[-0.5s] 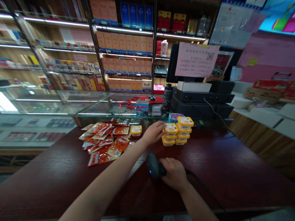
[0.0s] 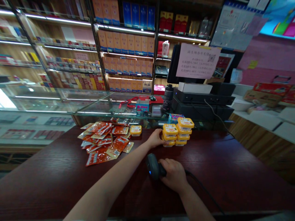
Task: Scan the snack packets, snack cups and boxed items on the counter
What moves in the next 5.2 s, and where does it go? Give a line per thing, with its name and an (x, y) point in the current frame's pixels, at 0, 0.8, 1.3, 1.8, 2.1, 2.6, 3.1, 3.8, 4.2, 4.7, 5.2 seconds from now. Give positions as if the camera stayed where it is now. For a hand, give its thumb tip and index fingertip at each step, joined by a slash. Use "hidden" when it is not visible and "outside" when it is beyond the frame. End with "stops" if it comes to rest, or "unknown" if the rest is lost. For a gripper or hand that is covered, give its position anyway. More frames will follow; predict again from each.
dark handheld barcode scanner: (155, 167) (154, 167) (154, 168) (157, 164) (157, 161) (155, 162) (154, 167) stops
yellow snack cup: (136, 130) (136, 130) (137, 131) (135, 139) (134, 139) (134, 140) (141, 136) (171, 124) stops
orange snack packet: (118, 146) (118, 146) (118, 146) (118, 146) (118, 146) (118, 146) (118, 146) (118, 146) (118, 146) (118, 146) (125, 142)
left hand: (169, 144)/(165, 133) (156, 138)/(156, 134) (133, 134)/(135, 135) (131, 145)/(133, 144) (131, 145)/(132, 143) (131, 146)/(132, 144) (135, 141)/(138, 139) (165, 128)/(169, 127) (167, 135)/(168, 122) (157, 136)/(157, 128) (127, 146)/(119, 140)
right hand: (162, 173)/(159, 164) (163, 174)/(159, 165) (163, 175)/(159, 165) (162, 173)/(159, 163) (154, 172)/(155, 162) (153, 171)/(154, 162) (163, 175)/(157, 159) (161, 172)/(157, 163) (161, 172)/(158, 164) (163, 174)/(158, 163) (164, 173)/(159, 164)

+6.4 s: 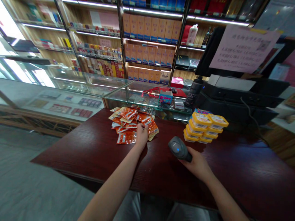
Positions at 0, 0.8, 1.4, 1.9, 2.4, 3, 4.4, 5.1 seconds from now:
orange snack packet: (151, 127) (153, 128) (166, 131) (175, 127) (177, 129) stops
orange snack packet: hidden hidden (144, 131) (144, 131) (142, 129) (155, 137) (150, 128) (164, 129)
left hand: (146, 126)/(145, 128) (148, 126)/(146, 127) (163, 140)/(167, 136) (174, 138)/(177, 133) (155, 135)/(154, 135) (158, 139)/(151, 134) (149, 131)/(145, 122) (162, 130)/(159, 128)
right hand: (180, 158)/(179, 151) (178, 157)/(177, 150) (189, 159)/(185, 152) (190, 158)/(186, 151) (190, 158)/(187, 152) (190, 159)/(187, 151) (177, 160)/(176, 153) (189, 159)/(185, 152)

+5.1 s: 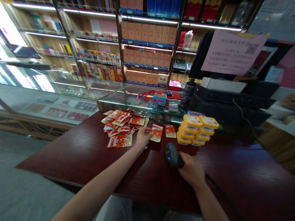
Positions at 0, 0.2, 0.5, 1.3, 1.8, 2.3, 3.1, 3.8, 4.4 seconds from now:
dark handheld barcode scanner: (173, 156) (173, 155) (173, 156) (174, 157) (174, 157) (174, 156) (173, 146) (171, 147) (175, 157)
orange snack packet: (157, 133) (169, 130) (173, 129) stops
orange snack packet: (137, 121) (137, 121) (137, 121) (139, 121) (147, 121) (146, 128) (144, 129) (145, 130) (153, 135)
left hand: (154, 134)/(152, 131) (164, 130)/(162, 126) (169, 126)/(169, 126) (136, 122)/(137, 125) (143, 125)/(144, 126) (145, 131)/(144, 129) (149, 132)/(149, 125) (151, 134)/(150, 130) (155, 141)/(155, 135)
right hand: (181, 163)/(178, 156) (180, 163)/(178, 156) (181, 162)/(178, 156) (182, 164)/(178, 157) (181, 164)/(178, 157) (181, 163)/(178, 157) (166, 154)/(171, 155) (168, 155)/(169, 149) (182, 164)/(179, 157)

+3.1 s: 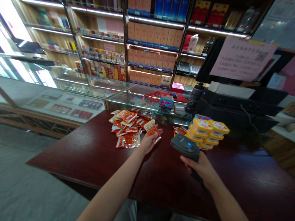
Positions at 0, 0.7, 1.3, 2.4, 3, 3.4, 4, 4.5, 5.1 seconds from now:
dark handheld barcode scanner: (186, 148) (182, 149) (184, 159) (184, 159) (184, 160) (183, 160) (183, 148) (184, 147) (183, 158)
orange snack packet: (153, 130) (154, 131) (161, 136) (170, 131) stops
orange snack packet: (142, 123) (142, 123) (142, 123) (148, 123) (150, 127) (151, 130) (156, 131) (157, 130) (160, 134)
left hand: (158, 133)/(158, 126) (160, 135)/(159, 131) (163, 142)/(163, 136) (149, 131)/(154, 125) unknown
right hand: (179, 156)/(183, 157) (180, 158)/(180, 151) (191, 167)/(187, 159) (191, 167)/(187, 160) (191, 167)/(187, 160) (191, 167)/(186, 160) (178, 156)/(179, 151) (177, 154)/(180, 158) (190, 165)/(186, 157)

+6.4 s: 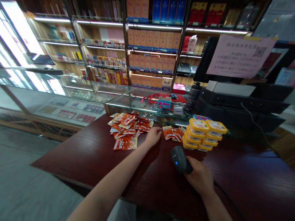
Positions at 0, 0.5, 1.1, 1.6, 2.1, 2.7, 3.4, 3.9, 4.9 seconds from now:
dark handheld barcode scanner: (180, 160) (180, 161) (181, 162) (180, 162) (182, 158) (181, 152) (181, 162) stops
orange snack packet: (144, 127) (144, 127) (144, 132) (153, 133) (154, 125) (154, 126) (156, 131) (176, 130) (177, 133)
left hand: (161, 133)/(164, 131) (137, 134)/(133, 131) (146, 138)/(148, 140) (144, 130)/(143, 131) (153, 139)/(156, 140) (153, 140)/(157, 141) (154, 140)/(156, 141) (172, 134)/(174, 134) (149, 122)/(151, 122)
right hand: (188, 168)/(184, 160) (188, 169)/(185, 160) (188, 169)/(184, 161) (188, 170)/(183, 161) (185, 167)/(183, 159) (176, 161)/(175, 153) (188, 171)/(183, 163) stops

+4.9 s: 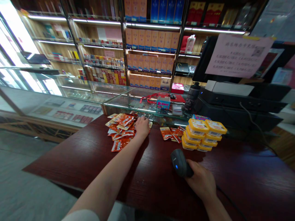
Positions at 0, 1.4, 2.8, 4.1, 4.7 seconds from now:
dark handheld barcode scanner: (181, 164) (174, 153) (177, 160) stops
orange snack packet: (147, 124) (149, 130) (157, 132) (169, 131) (168, 131)
left hand: (148, 122)/(150, 123) (150, 136)/(147, 133) (155, 134)/(152, 130) (162, 131)/(164, 129) (142, 120)/(143, 122)
right hand: (189, 171)/(184, 163) (170, 162)/(172, 154) (185, 169)/(181, 160) stops

